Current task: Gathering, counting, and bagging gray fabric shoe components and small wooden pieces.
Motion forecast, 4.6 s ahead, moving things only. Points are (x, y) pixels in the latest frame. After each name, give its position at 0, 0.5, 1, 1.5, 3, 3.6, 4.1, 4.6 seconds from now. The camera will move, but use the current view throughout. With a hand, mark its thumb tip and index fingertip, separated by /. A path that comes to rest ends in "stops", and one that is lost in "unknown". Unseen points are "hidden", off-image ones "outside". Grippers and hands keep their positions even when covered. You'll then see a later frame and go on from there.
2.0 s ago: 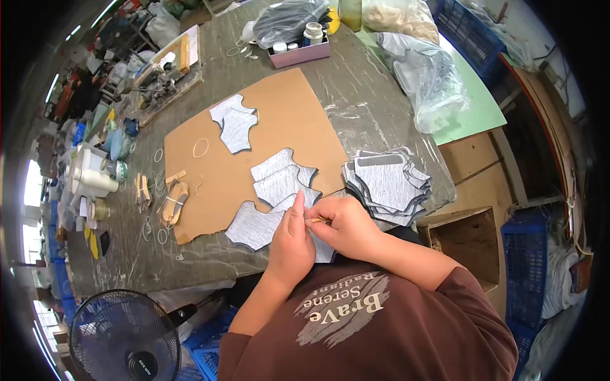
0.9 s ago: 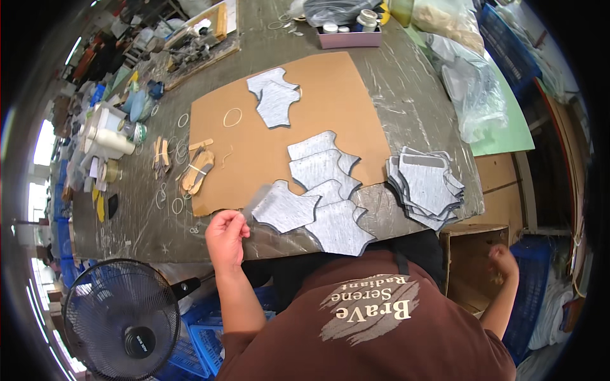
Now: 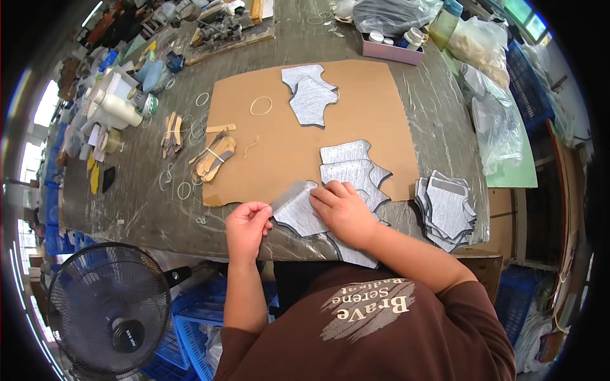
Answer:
gray fabric shoe piece: (301, 211) (302, 211) (302, 212) (302, 212) (436, 207) (442, 210) stops
banded bundle of tan and gray strips: (214, 157) (214, 157) (214, 157) (214, 157) (224, 163) (259, 190) (269, 188) (270, 188)
gray adhesive strip: (289, 195) (293, 197) (293, 198) (294, 196) (433, 191) stops
left hand: (267, 209)/(266, 207) (274, 206)/(274, 207) (274, 207)/(275, 207) (273, 207)/(273, 209) (226, 178)/(212, 161) (259, 204)/(247, 187) (268, 209)/(258, 185) (270, 204)/(257, 181)
right hand: (321, 215)/(316, 203) (322, 215)/(316, 202) (323, 217)/(321, 208) (323, 215)/(319, 205) (457, 192)/(461, 177) (275, 190)/(277, 178) (274, 204)/(278, 195) (296, 191)/(295, 184)

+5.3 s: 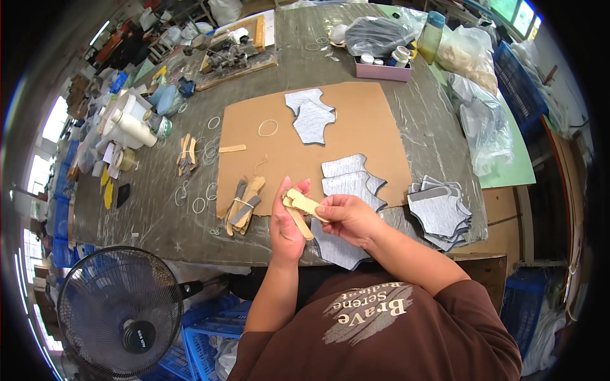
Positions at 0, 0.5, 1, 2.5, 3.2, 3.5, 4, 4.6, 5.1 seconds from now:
small bunch of tan and gray strips: (301, 207) (308, 219) (322, 252) (343, 225) (344, 230) (348, 235) (319, 229) (333, 224) (333, 222)
left hand: (276, 216)/(291, 181) (293, 222)/(301, 186) (341, 249)/(353, 228) (343, 234)/(343, 212) (348, 237)/(344, 213) (358, 248)/(336, 198) (290, 200)/(318, 188) (333, 238)/(333, 198) (341, 246)/(327, 195)
right hand: (319, 208)/(320, 211) (315, 226)/(317, 227) (338, 242)/(332, 235) (353, 223)/(348, 225) (358, 221)/(353, 225) (343, 239)/(344, 233) (340, 239)/(340, 231) (342, 228)/(342, 229) (339, 235)/(341, 235)

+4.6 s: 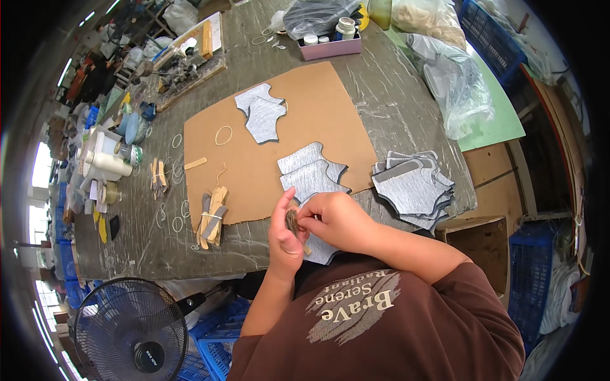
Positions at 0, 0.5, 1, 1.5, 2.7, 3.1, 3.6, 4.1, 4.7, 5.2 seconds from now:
gray fabric shoe piece: (319, 251) (319, 251) (319, 251) (319, 251) (307, 238) (307, 239) (307, 239) (313, 235) (321, 240) (391, 196)
gray fabric shoe piece: (314, 203) (314, 203) (314, 203) (314, 203) (314, 203) (314, 203) (314, 203) (314, 203) (314, 203) (332, 208)
small bunch of tan and gray strips: (293, 222) (293, 220) (298, 237) (282, 233) (265, 223) (267, 222) (277, 222) (262, 234) (283, 225) (296, 204)
gray adhesive strip: hidden hidden (292, 221) (289, 218) (302, 220) (302, 219) (303, 219) (309, 220) (356, 199) (395, 181)
left hand: (287, 240)/(292, 193) (297, 246)/(285, 192) (272, 210)/(292, 201) (254, 207)/(269, 211) (280, 221)/(280, 223) (281, 222)/(280, 224) (281, 222)/(279, 220) (280, 224)/(277, 219) (300, 220)/(297, 219) (306, 201)/(301, 195)
right hand: (304, 224)/(305, 225) (304, 231)/(307, 230) (305, 220)/(304, 222) (316, 211)/(318, 199) (329, 241)/(326, 232) (330, 239)/(327, 231) (330, 239)/(329, 231) (330, 221)/(334, 208) (336, 232)/(343, 225) (407, 196)/(411, 175)

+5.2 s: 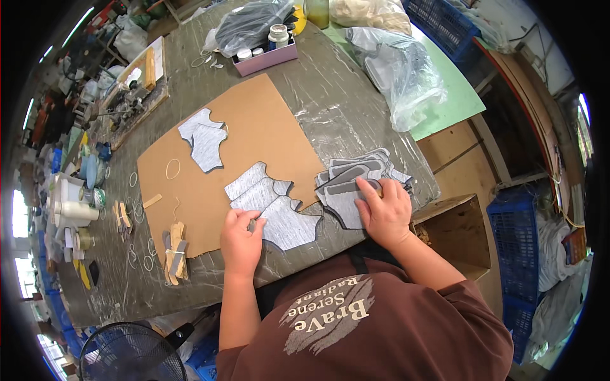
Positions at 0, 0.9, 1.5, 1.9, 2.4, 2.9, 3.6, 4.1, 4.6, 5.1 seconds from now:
gray fabric shoe piece: (345, 203) (354, 157) (354, 157) (354, 157) (354, 157) (354, 157) (354, 157) (354, 157) (354, 157) hidden
gray fabric shoe piece: (287, 225) (288, 260) (288, 260) (288, 260) (288, 260) (288, 260) (289, 245) (289, 245) (298, 245) (357, 160)
gray fabric shoe piece: (255, 197) (255, 197) (255, 197) (255, 197) (255, 197) (255, 197) (255, 197) (255, 197) (255, 197) (284, 231)
small bunch of tan and gray strips: (252, 226) (261, 247) (263, 247) (251, 251) (261, 264) (236, 256) (247, 249) (250, 248) (248, 253) hidden
gray adhesive strip: (345, 188) (344, 138) (344, 138) (344, 138) (344, 138) (344, 138) (344, 138) (344, 138) (344, 138) hidden
gray adhesive strip: hidden hidden hidden (250, 236) (259, 239) (274, 233) (280, 233) (280, 232) (289, 233) (349, 143)
left hand: (261, 221)/(256, 216) (244, 257)/(268, 215) (274, 262)/(269, 216) (225, 226)/(241, 227) (227, 228)/(243, 225) (250, 248)/(248, 247) (261, 242)/(260, 244) (261, 244)/(260, 245) (262, 242)/(258, 240) (277, 244)/(263, 222)
right hand: (363, 199)/(362, 177) (272, 243)/(273, 241) (274, 246)/(275, 248) (288, 209)/(289, 214) (282, 241)/(281, 240) (295, 221)/(294, 216) (314, 244)/(307, 238) (313, 243)/(307, 237) (311, 227)/(309, 209) (368, 149)/(366, 135)

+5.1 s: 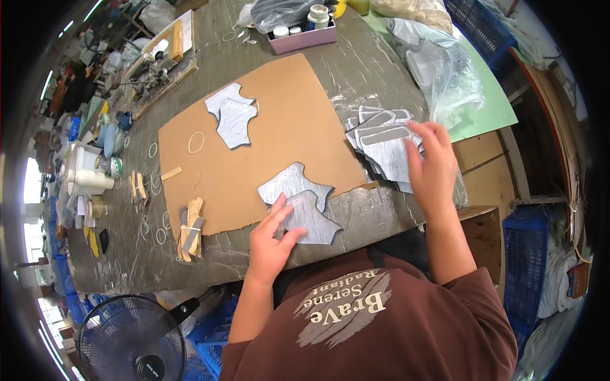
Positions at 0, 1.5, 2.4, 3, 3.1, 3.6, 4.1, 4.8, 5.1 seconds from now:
gray fabric shoe piece: (309, 219) (308, 201) (304, 223) (303, 224) (303, 222) (305, 223) (304, 223) (378, 171) (389, 157)
gray fabric shoe piece: (286, 183) (286, 183) (286, 183) (286, 183) (286, 183) (286, 183) (286, 183) (304, 194) (313, 219)
small bunch of tan and gray strips: hidden (282, 240) (257, 216) (252, 219) (241, 233) (259, 216) (263, 214) (277, 198) (276, 229)
gray adhesive strip: hidden hidden (296, 205) (290, 205) (275, 205) (297, 204) (295, 204) (371, 150) (382, 136)
left hand: (298, 231)/(287, 207) (299, 230)/(294, 227) (274, 212)/(272, 212) (263, 211)/(261, 211) (252, 213)/(250, 212) (274, 210)/(272, 211) (274, 210)/(271, 213) (283, 198)/(278, 189) (299, 228)/(289, 207)
right hand: (406, 146)/(405, 131) (310, 217)/(311, 226) (329, 221)/(322, 213) (333, 224)/(325, 214) (334, 224)/(326, 215) (332, 222)/(324, 213) (331, 222)/(323, 213) (395, 153)/(389, 135) (402, 146)/(402, 131)

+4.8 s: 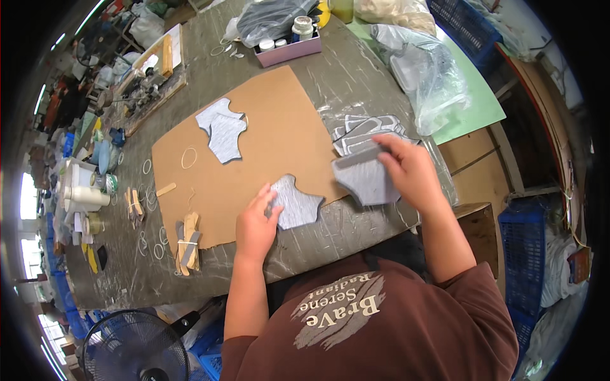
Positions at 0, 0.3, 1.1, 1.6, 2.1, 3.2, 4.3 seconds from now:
gray fabric shoe piece: (367, 178) (377, 164) (382, 162) (382, 162) (382, 162) (382, 162) hidden
gray fabric shoe piece: (295, 204) (306, 228) (281, 216) (281, 216) (281, 216) (300, 231) (377, 176)
small bunch of tan and gray strips: (270, 210) (271, 239) (289, 243) (295, 258) (280, 252) (256, 223) hidden
gray adhesive strip: (358, 158) (369, 143) (372, 143) (372, 143) (372, 143) (372, 143) hidden
gray adhesive strip: hidden hidden hidden (307, 236) (325, 239) (293, 212) (368, 156)
left hand: (276, 209)/(270, 201) (293, 237)/(282, 217) (296, 262)/(294, 204) (285, 220)/(297, 217) (298, 236)/(295, 233) (271, 217)/(271, 220) (233, 163)/(226, 153)
right hand: (382, 160)/(375, 142) (389, 152)/(388, 138) (298, 242)/(301, 245) (313, 216)/(312, 220) (321, 199)/(318, 205) (329, 231)/(317, 219) (389, 153)/(393, 154)

